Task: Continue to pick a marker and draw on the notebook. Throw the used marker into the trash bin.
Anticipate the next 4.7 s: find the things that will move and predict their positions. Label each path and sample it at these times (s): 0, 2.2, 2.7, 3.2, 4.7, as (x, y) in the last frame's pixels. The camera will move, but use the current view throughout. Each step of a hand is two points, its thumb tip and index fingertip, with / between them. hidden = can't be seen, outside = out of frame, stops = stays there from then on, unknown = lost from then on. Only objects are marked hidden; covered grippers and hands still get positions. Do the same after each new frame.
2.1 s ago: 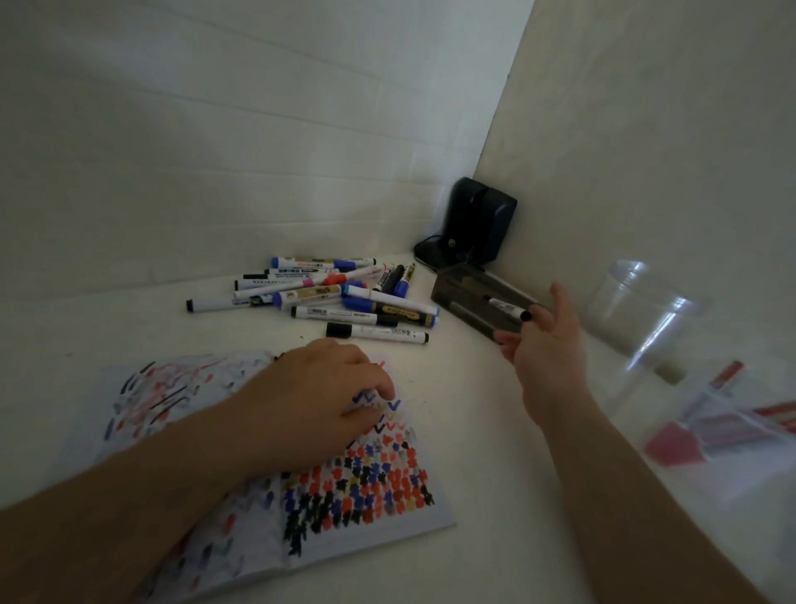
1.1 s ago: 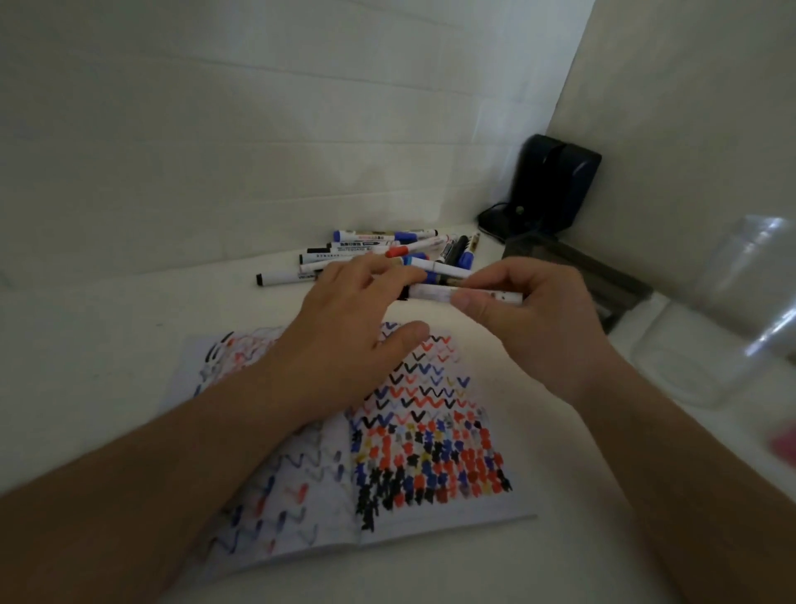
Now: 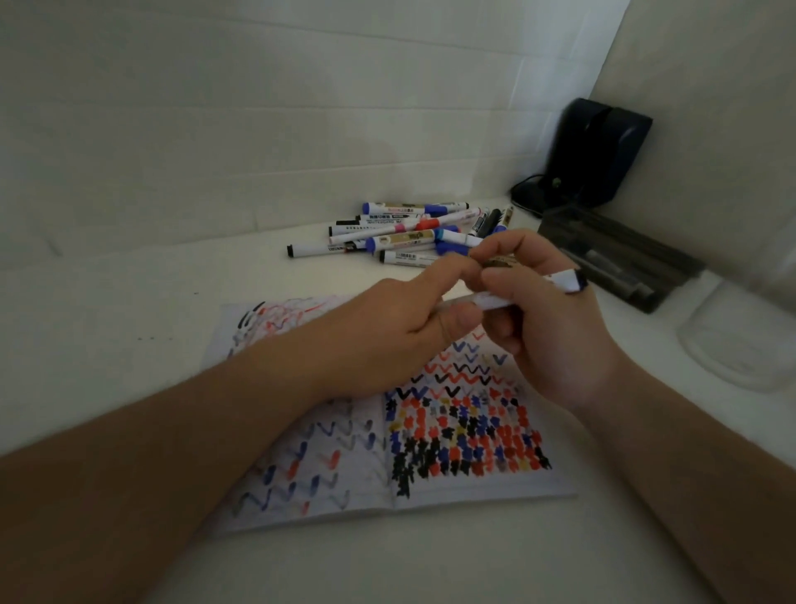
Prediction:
white marker with black cap and barcode: (510, 293) (555, 420) (573, 322) (517, 336) outside
left hand: (485, 300)/(488, 282) (435, 386)/(464, 349) (438, 341)/(457, 318) (461, 337)/(468, 321) outside
right hand: (484, 276)/(475, 267) (482, 478)/(508, 454) (617, 327)/(548, 318) (553, 343)/(518, 335) outside

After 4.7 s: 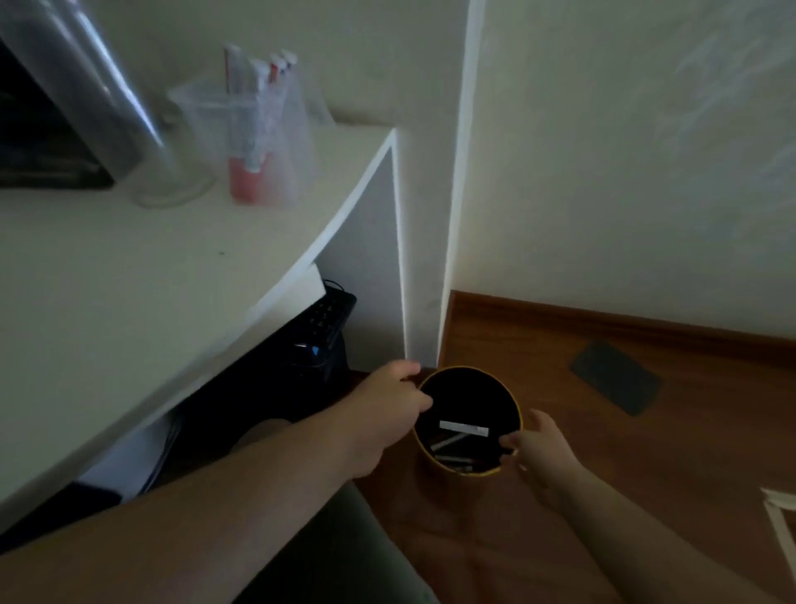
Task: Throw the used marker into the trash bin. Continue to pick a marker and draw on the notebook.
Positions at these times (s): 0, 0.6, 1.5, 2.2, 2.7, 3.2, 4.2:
left hand: (427, 405)/(420, 365) outside outside outside outside outside outside
right hand: (502, 440)/(517, 410) outside outside outside outside outside outside

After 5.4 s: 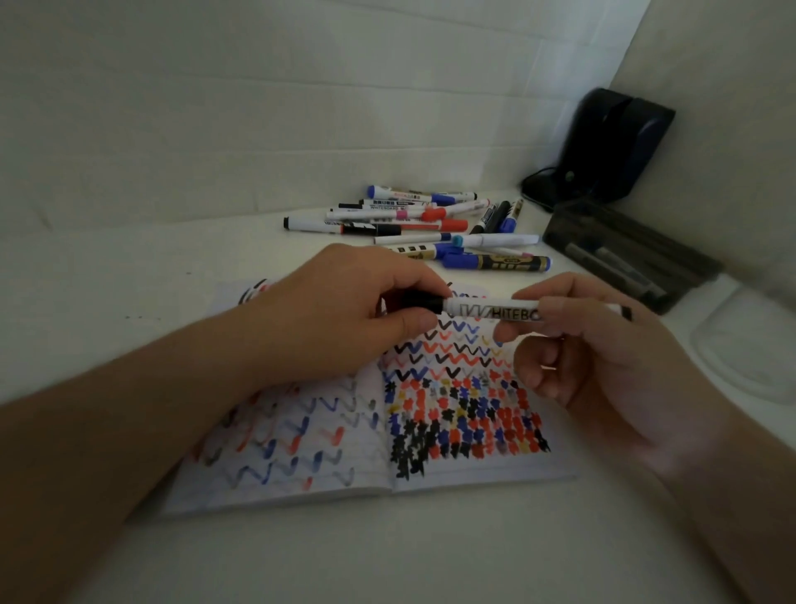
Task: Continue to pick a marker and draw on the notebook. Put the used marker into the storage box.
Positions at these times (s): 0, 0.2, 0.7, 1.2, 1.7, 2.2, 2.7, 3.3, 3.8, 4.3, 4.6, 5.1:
black-capped marker lettered WHITEBOARD: (510, 310) (505, 303) (503, 308) (644, 221) (637, 267) stops
black and gold marker with blue cap: (498, 262) (498, 262) (498, 262) (498, 262) (491, 256) (468, 287) (524, 297) (598, 379) (534, 413) (535, 417) (539, 416) (592, 333)
left hand: (440, 312)/(464, 292) (443, 279)/(470, 288) (459, 269)/(456, 289) (478, 349)/(507, 326) (471, 346)/(490, 340) (472, 293)/(473, 236) (472, 321)/(493, 298) (452, 428)/(471, 398) (454, 437)/(483, 380) (453, 436)/(481, 384) (456, 438)/(485, 388) (429, 331)/(439, 301)
right hand: (525, 317)/(518, 311) (527, 305)/(514, 291) (512, 310)/(498, 312) (684, 237)/(671, 221) (511, 262)/(506, 239) (462, 300)/(466, 294) (468, 270)/(468, 299) (566, 422)/(537, 392) (438, 441)/(484, 437) (427, 440)/(479, 430) (445, 444)/(479, 435) (549, 342)/(542, 324)

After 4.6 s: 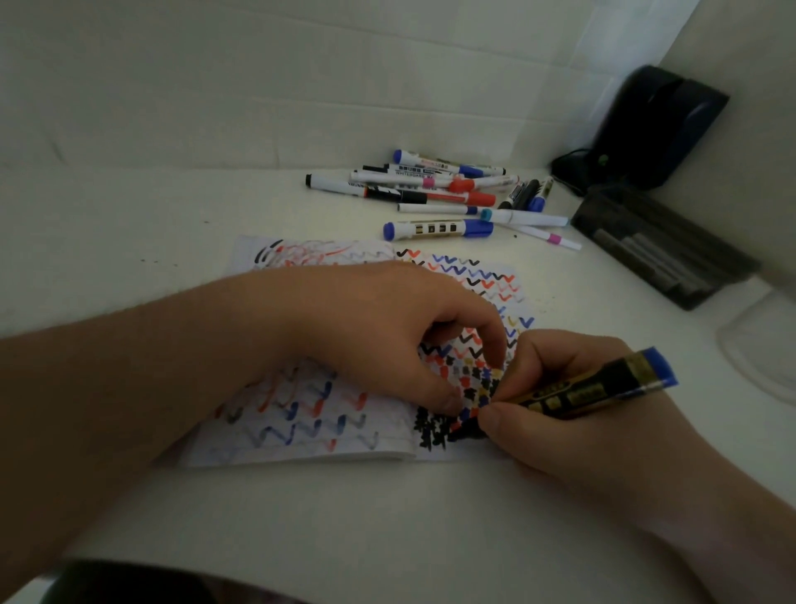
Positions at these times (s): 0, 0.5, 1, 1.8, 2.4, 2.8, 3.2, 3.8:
black and gold marker with blue cap: (570, 396) (639, 314) (594, 304) (539, 283) outside outside stops
white and gold marker with blue cap: (438, 230) (438, 230) (438, 230) (438, 230) (438, 230) (438, 230) (448, 227) (519, 240)
left hand: (478, 411)/(511, 363) (456, 301)/(470, 270) (457, 304)/(481, 289) (497, 228)/(491, 261) outside (609, 308)/(621, 309) (435, 214)/(441, 195) (568, 275)/(579, 230)
right hand: (469, 415)/(505, 409) (598, 318)/(585, 301) (635, 305)/(588, 297) (563, 290)/(557, 285) outside outside (578, 237)/(591, 208) (505, 272)/(502, 228)

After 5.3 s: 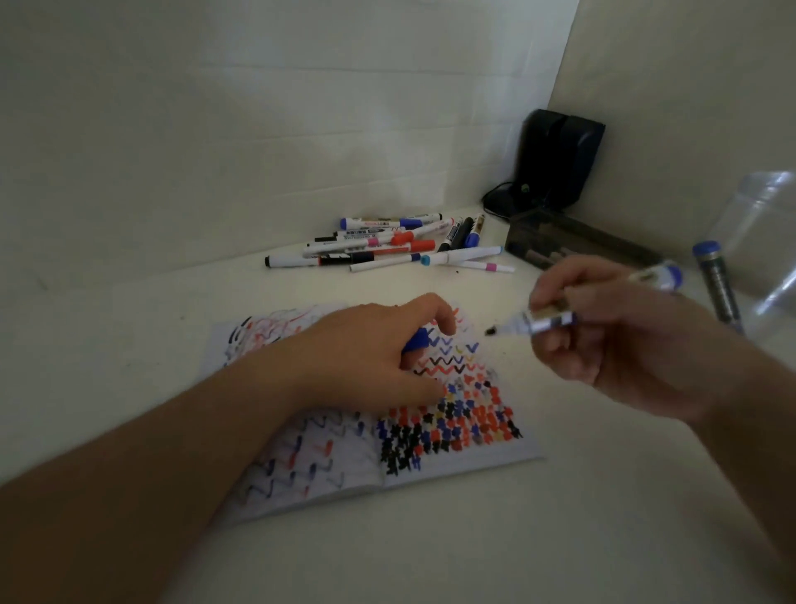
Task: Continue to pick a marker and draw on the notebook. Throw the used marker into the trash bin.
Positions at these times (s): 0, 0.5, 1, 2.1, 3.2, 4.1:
white and gold marker with blue cap: (585, 305) (518, 396) (510, 406) (546, 332) outside outside
left hand: (448, 385)/(457, 334) (447, 429)/(477, 345) (444, 430)/(477, 345) (424, 344)/(438, 321) outside outside
right hand: (579, 321)/(544, 310) (454, 433)/(473, 417) (451, 470)/(470, 458) (504, 346)/(512, 330) outside outside

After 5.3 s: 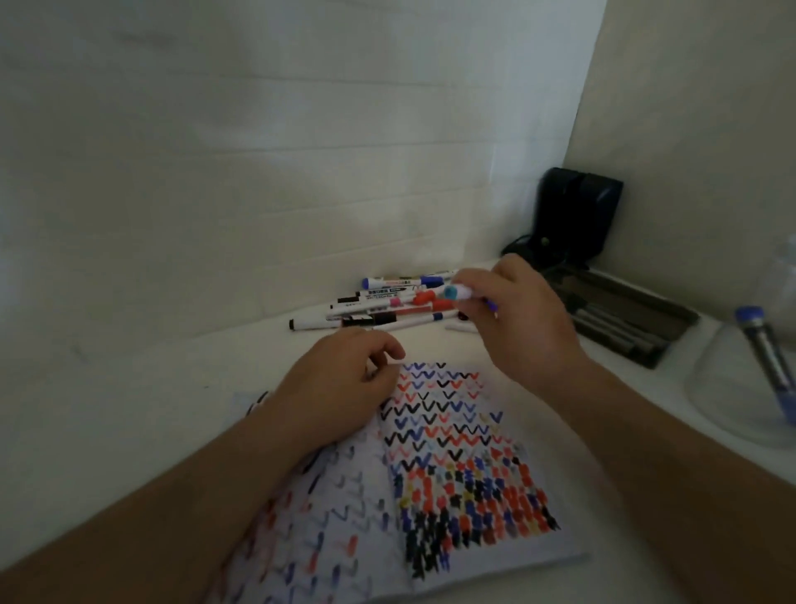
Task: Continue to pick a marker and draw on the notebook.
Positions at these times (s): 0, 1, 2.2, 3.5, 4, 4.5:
white marker with light blue ends: (473, 293) (510, 374) (559, 479) (575, 464) (590, 408) (518, 400)
left hand: (399, 362)/(406, 352) (455, 385)/(479, 351) (465, 493)/(459, 427) (433, 424)/(463, 390) (451, 429)/(453, 402) (463, 423)/(465, 403)
right hand: (460, 293)/(452, 284) (472, 362)/(478, 372) (467, 520)/(508, 528) (508, 539)/(517, 504) (570, 430)/(542, 403) (552, 393)/(511, 398)

